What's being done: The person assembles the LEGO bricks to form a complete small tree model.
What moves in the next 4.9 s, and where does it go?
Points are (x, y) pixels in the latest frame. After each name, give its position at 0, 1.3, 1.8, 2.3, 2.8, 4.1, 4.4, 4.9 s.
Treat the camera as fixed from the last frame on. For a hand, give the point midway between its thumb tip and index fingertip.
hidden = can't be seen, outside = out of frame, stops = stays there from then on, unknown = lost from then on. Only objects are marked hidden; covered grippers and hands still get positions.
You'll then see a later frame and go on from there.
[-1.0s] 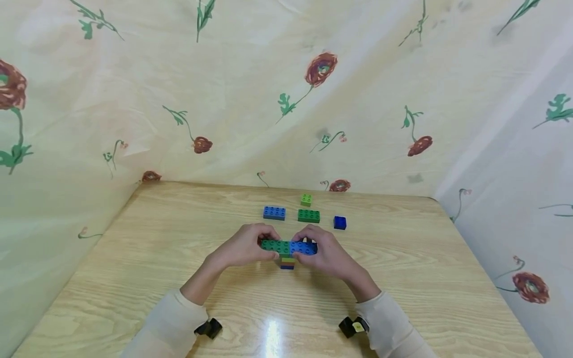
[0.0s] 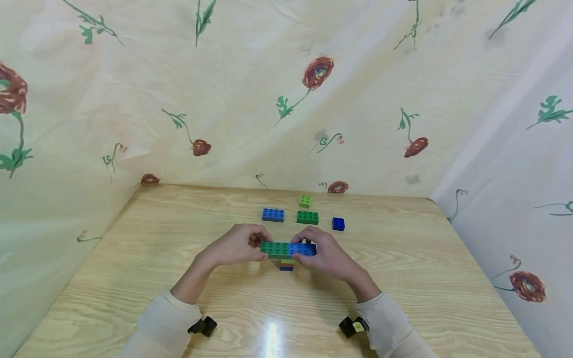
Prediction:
green 2x4 LEGO brick: (307, 218) (307, 218) (307, 218) (307, 217) (307, 217) (302, 214) (298, 219) (289, 237)
right hand: (300, 251) (323, 213) (325, 214) (324, 218) (324, 218) (320, 216) (317, 221) (309, 238)

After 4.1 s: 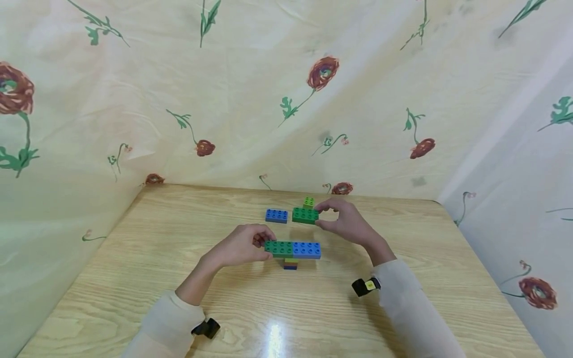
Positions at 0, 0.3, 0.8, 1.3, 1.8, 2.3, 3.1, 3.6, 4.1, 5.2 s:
green 2x4 LEGO brick: (305, 216) (302, 221) (293, 239) (289, 241) stops
right hand: (324, 217) (320, 223) (313, 239) (310, 243) stops

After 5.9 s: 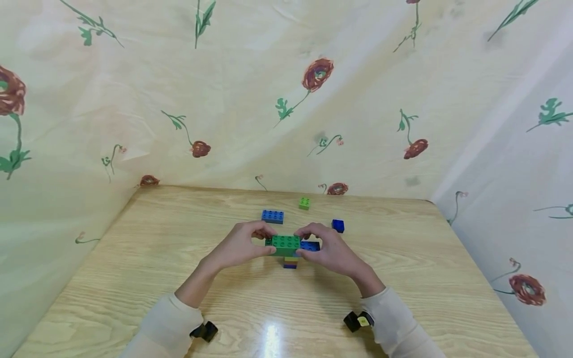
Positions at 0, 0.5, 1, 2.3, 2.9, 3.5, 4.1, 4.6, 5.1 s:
dark blue 2x2 LEGO brick: (338, 226) (338, 226) (338, 226) (337, 226) (338, 226) (340, 226) (329, 229) (319, 231) (310, 238)
right hand: (305, 245) (314, 239) (332, 229) (351, 223) (351, 225) (353, 226) (344, 229) (333, 232) (324, 239)

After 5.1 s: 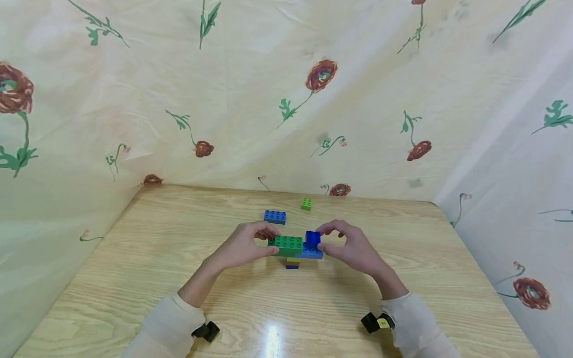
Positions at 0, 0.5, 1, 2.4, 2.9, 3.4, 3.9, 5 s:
left hand: (289, 244) (289, 244) (289, 244) (288, 244) (288, 245) (289, 245) (287, 244) (276, 213)

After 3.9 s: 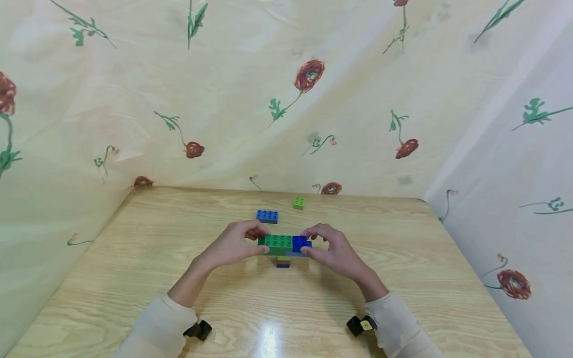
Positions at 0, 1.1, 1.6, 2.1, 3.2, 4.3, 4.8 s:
light blue 2x4 LEGO brick: (267, 216) (267, 216) (269, 217) (269, 217) (262, 206) (280, 229) (287, 239)
left hand: (279, 242) (268, 212) (268, 216) (270, 216) (264, 207) (279, 229) (286, 239)

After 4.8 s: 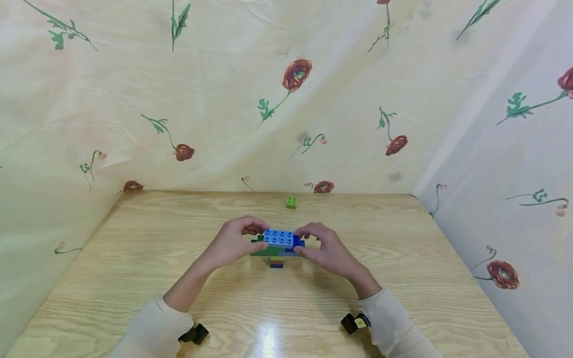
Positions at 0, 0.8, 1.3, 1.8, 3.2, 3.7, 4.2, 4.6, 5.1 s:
right hand: (303, 244) (301, 240) (299, 238) (299, 238) (298, 238) (298, 238) (298, 238) (299, 236) (304, 217)

